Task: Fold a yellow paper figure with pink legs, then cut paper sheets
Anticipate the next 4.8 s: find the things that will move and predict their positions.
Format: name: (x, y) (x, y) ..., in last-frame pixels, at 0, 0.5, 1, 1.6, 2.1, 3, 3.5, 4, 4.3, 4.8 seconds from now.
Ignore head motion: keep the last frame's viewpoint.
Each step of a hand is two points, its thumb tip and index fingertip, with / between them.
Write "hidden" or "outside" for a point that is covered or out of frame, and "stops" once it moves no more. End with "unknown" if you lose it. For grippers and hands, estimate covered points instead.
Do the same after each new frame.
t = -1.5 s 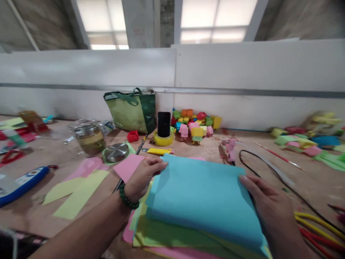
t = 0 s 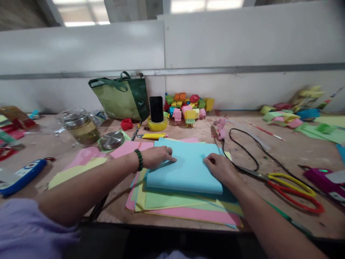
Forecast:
light blue paper sheet: (186, 170) (187, 168) (187, 172) (191, 173) (195, 178) (197, 175) (190, 178) (188, 172) (186, 172) (190, 173)
left hand: (163, 160)/(177, 163) (172, 168)/(186, 164) (179, 186)/(187, 164) (182, 174)/(186, 164) (184, 194)/(188, 164) (188, 203)/(192, 170) (164, 251)/(165, 190) outside/(173, 192) (173, 248)/(162, 194) (183, 237)/(177, 193)
right hand: (205, 159)/(206, 164) (205, 159)/(205, 163) (197, 177)/(185, 179) (195, 194)/(183, 194) (188, 199)/(185, 195) (202, 207)/(189, 199) (220, 210)/(200, 201) (207, 210)/(192, 201) (220, 212)/(202, 206) (208, 208)/(193, 202)

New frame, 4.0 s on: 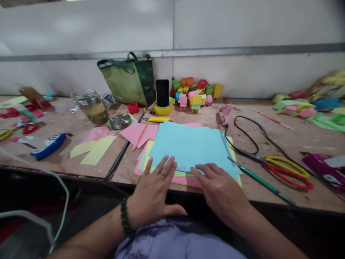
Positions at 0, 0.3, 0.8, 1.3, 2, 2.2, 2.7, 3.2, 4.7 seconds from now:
light blue paper sheet: (190, 150) (188, 150) (192, 151) (190, 151) (187, 158) (186, 158) (187, 152) (191, 147) (192, 146)
left hand: (183, 212)/(175, 166) (172, 204)/(165, 167) (182, 198)/(178, 167) (174, 177)/(175, 163) (168, 160)/(168, 150) (167, 152)/(169, 133) (169, 137)/(166, 138) (168, 130)/(169, 134) (166, 128)/(161, 133)
right hand: (204, 181)/(191, 174) (216, 184)/(200, 179) (205, 180)/(192, 175) (210, 175)/(199, 175) (199, 151)/(204, 139) (199, 152)/(205, 140) (206, 138)/(208, 139) (214, 131)/(214, 128) (213, 129)/(216, 133)

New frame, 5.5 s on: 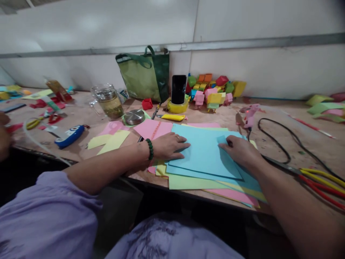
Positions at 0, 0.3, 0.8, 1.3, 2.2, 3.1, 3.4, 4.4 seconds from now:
light blue paper sheet: (204, 153) (201, 152) (203, 154) (209, 156) (213, 157) (212, 163) (211, 164) (202, 162)
green-handled knife: hidden hidden hidden hidden (285, 188) (318, 211) (327, 215) (295, 193)
left hand: (184, 157)/(190, 147) (182, 169)/(192, 151) (181, 169)/(192, 151) (184, 175)/(197, 152) (192, 169)/(190, 159) (217, 157)/(211, 141) (239, 155)/(232, 143) (216, 159)/(211, 142)
right hand: (221, 143)/(226, 144) (204, 155)/(193, 154) (235, 185)/(215, 178) (252, 186)/(232, 175) (286, 193)/(284, 188) (330, 225)/(310, 206) (327, 222)/(319, 208) (310, 207)/(305, 222)

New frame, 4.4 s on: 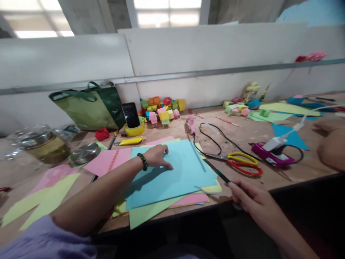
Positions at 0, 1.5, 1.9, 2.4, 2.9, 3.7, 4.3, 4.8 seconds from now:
light blue paper sheet: (164, 176) (170, 175) (171, 175) (172, 176) (172, 177) (174, 180) (177, 182) (179, 184)
green-handled knife: (222, 176) (233, 183) (233, 183) (227, 190) (227, 202) (224, 209) (230, 215) (228, 215)
left hand: (173, 169)/(167, 154) (181, 166)/(182, 158) (181, 166)/(184, 157) (184, 164)/(184, 162) (188, 169)/(190, 150) (191, 196)/(201, 183) unknown
right hand: (229, 183)/(233, 196) (244, 191)/(241, 190) (243, 191)/(240, 191) (238, 195)/(232, 192) (233, 205)/(227, 204) (233, 214)/(230, 214) (238, 219)/(236, 217) (237, 220)/(234, 218)

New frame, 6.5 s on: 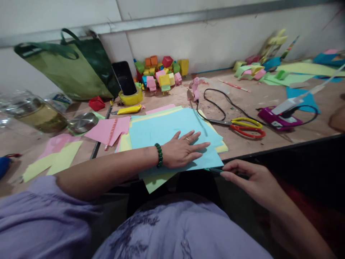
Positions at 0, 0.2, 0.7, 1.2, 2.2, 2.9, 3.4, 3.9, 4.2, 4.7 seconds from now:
green-handled knife: (217, 170) (214, 170) (209, 172) (203, 173) (195, 174) (195, 175) (193, 174) (189, 176) (187, 176) (180, 178)
left hand: (200, 155)/(208, 145) (182, 155)/(192, 145) unknown
right hand: (221, 174)/(223, 172) (219, 174)/(221, 172) (213, 175)/(215, 174) (207, 176)/(208, 174) (200, 178)/(202, 175) (199, 178)/(202, 176) (197, 179)/(200, 177) (193, 180)/(195, 178) (191, 180)/(193, 178) (186, 180)/(187, 179)

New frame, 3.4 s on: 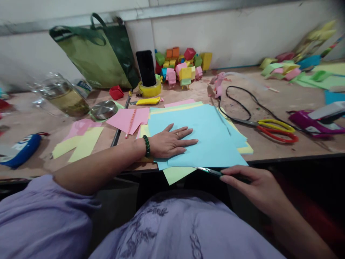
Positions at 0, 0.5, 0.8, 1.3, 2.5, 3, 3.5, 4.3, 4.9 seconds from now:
light blue paper sheet: (201, 145) (202, 145) (202, 145) hidden (199, 144) (188, 136) (186, 130) (184, 122) hidden
green-handled knife: (215, 172) (211, 173) (208, 172) (200, 173) (249, 130) (259, 135) stops
right hand: (221, 177)/(222, 176) (216, 177)/(216, 175) (214, 177)/(214, 175) (208, 177)/(207, 175) (256, 131)/(253, 128) (231, 141)/(228, 133) (231, 132)/(228, 129) (220, 142)/(218, 137) (174, 166)/(169, 151)

